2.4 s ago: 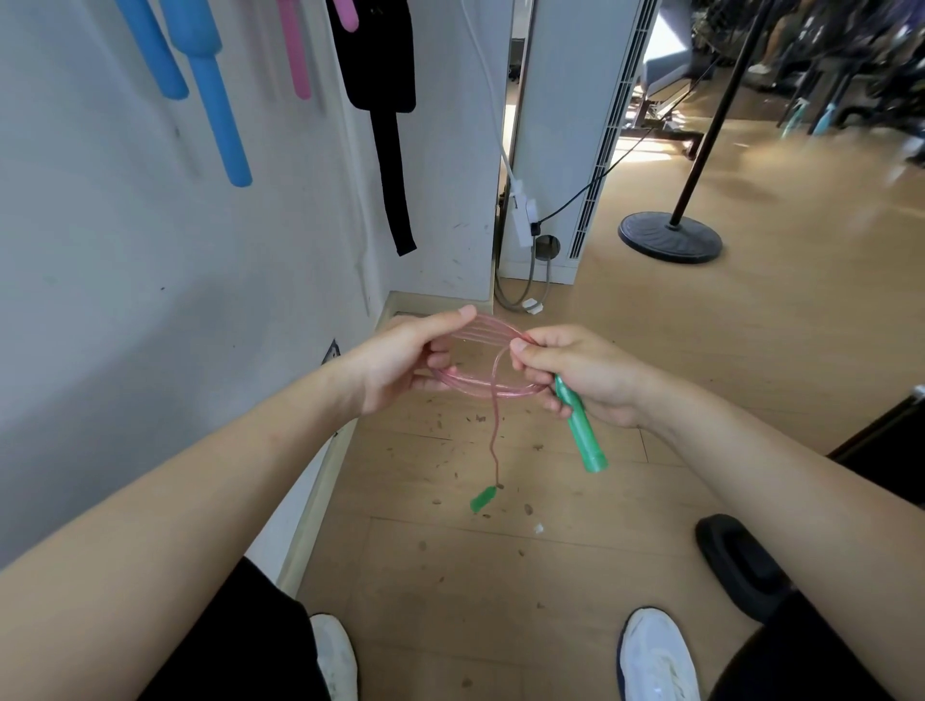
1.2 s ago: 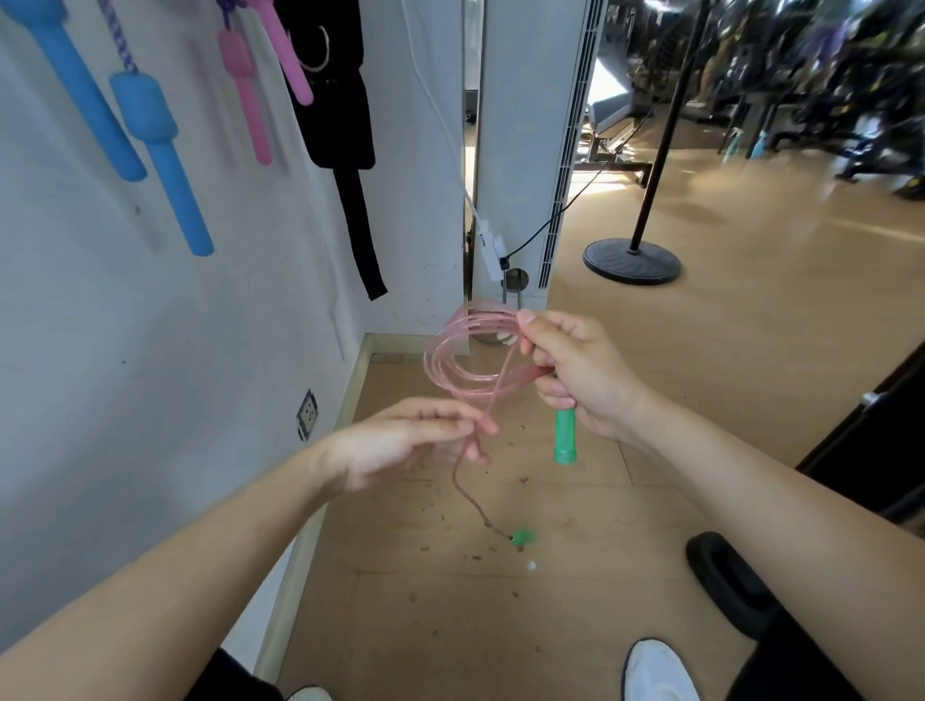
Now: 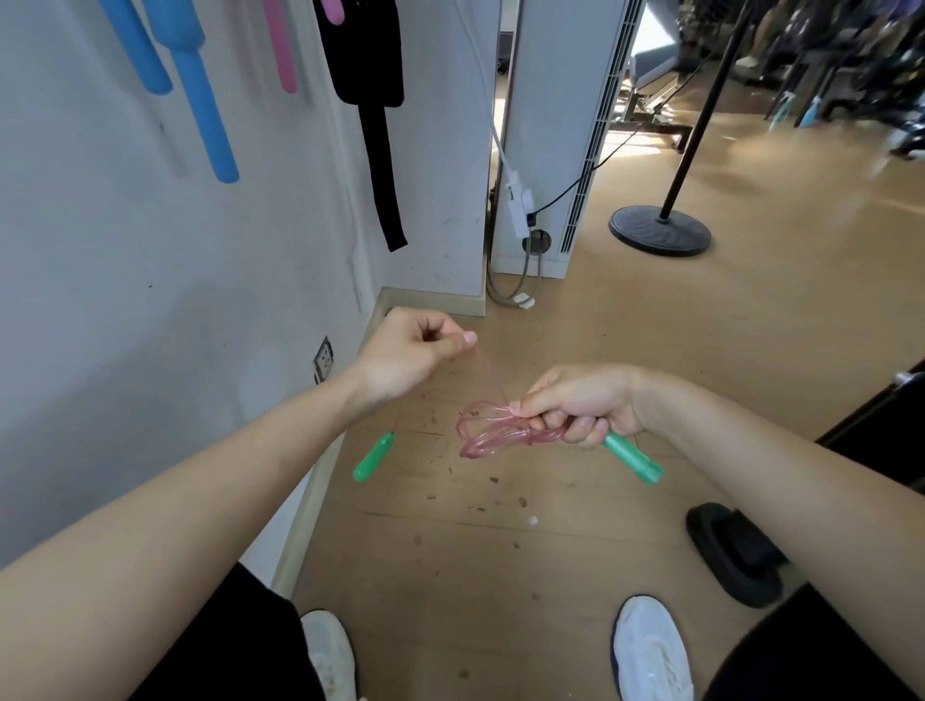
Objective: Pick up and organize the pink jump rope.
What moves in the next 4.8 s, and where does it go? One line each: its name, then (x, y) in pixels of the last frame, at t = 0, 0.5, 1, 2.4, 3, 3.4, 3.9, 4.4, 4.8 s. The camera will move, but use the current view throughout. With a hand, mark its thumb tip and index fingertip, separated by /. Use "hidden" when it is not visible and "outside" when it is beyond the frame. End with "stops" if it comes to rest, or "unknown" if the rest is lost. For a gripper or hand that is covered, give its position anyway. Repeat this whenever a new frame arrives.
pink jump rope with green handles: (517, 428) (528, 345) (535, 336) (524, 301) (513, 446) (500, 387) (497, 388) (502, 378) (514, 362)
left hand: (474, 336)/(466, 356) (503, 380)/(518, 373) (484, 391)/(488, 405) (484, 376)/(503, 370) (476, 395)/(461, 400) (477, 376)/(472, 365) (476, 376)/(468, 365) (478, 368)/(469, 355) (459, 352)/(459, 356)
right hand: (512, 411)/(544, 423) (543, 321)/(550, 344) (552, 310)/(575, 340) (547, 280)/(553, 306) (511, 416)/(546, 433) (506, 363)/(490, 376) (481, 375)/(491, 388) (510, 377)/(505, 380) (523, 359)/(524, 365)

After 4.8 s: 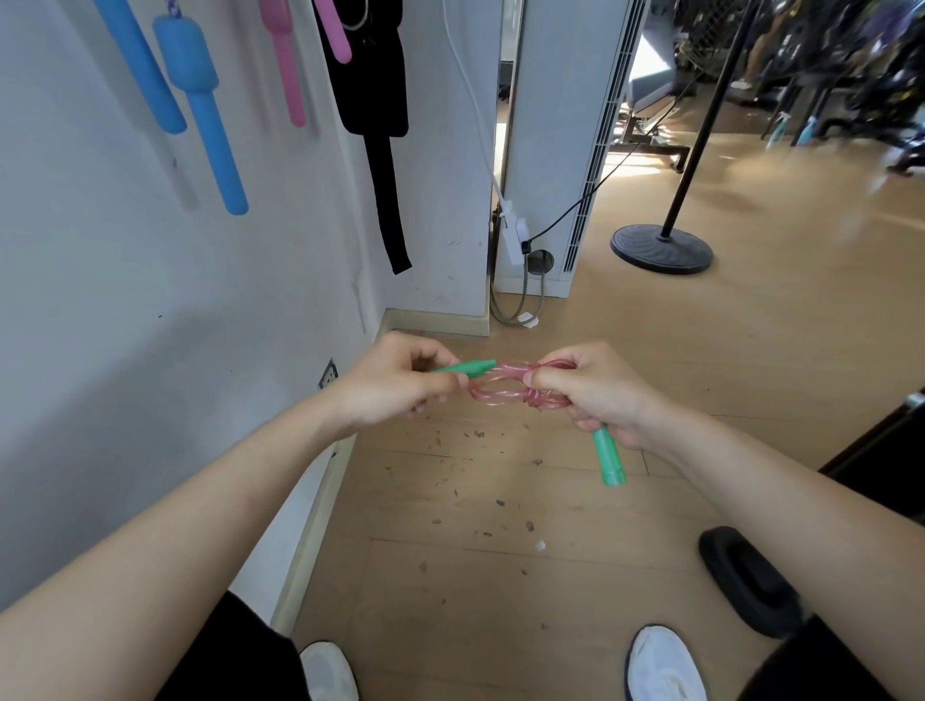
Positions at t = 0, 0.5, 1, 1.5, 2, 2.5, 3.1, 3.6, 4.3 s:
pink jump rope with green handles: (520, 387) (509, 401) (504, 395) (512, 374) (505, 380) (501, 390) (528, 346) (509, 348) (484, 380)
left hand: (465, 378)/(465, 382) (470, 375)/(490, 381) (484, 369)/(505, 360) (476, 379)/(518, 354) (476, 398)/(478, 372) (474, 363)/(463, 383) (466, 374)/(472, 358) (484, 392)/(497, 347) (476, 355)/(486, 375)
right hand: (529, 384)/(530, 390) (512, 392)/(515, 400) (506, 377)/(493, 377) (513, 354)/(508, 349) (507, 366)/(503, 356) (503, 379)/(502, 375) (540, 335)/(538, 336) (517, 349)/(502, 345) (486, 373)/(493, 390)

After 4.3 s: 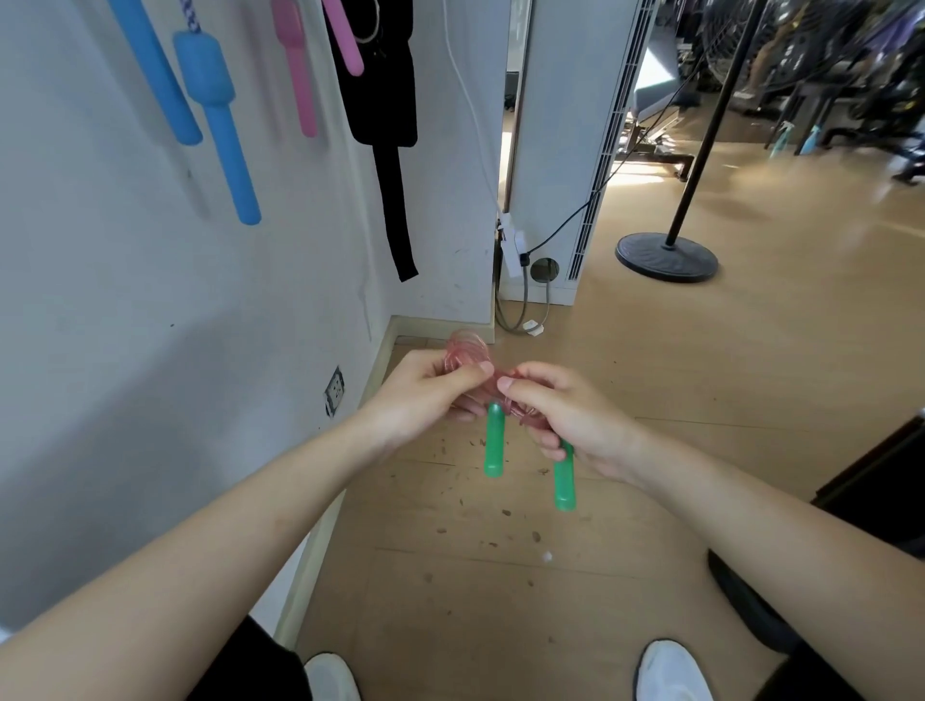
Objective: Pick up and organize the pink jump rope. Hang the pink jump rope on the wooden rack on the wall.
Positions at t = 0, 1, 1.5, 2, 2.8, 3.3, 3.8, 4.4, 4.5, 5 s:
pink jump rope with green handles: (494, 390) (491, 401) (500, 402) (496, 407) (478, 402) (456, 388) (390, 306) outside outside outside
left hand: (486, 365)/(497, 385) (466, 368)/(475, 378) (501, 429)/(493, 388) (479, 429)/(453, 389) (482, 420)/(475, 383) (450, 366)/(457, 355) (372, 237)/(369, 255) outside outside outside
right hand: (497, 383)/(504, 401) (502, 407)/(486, 401) (503, 409)/(485, 414) (500, 416)/(503, 421) (485, 417)/(477, 386) (455, 370)/(449, 367) (404, 270)/(394, 275) outside outside outside

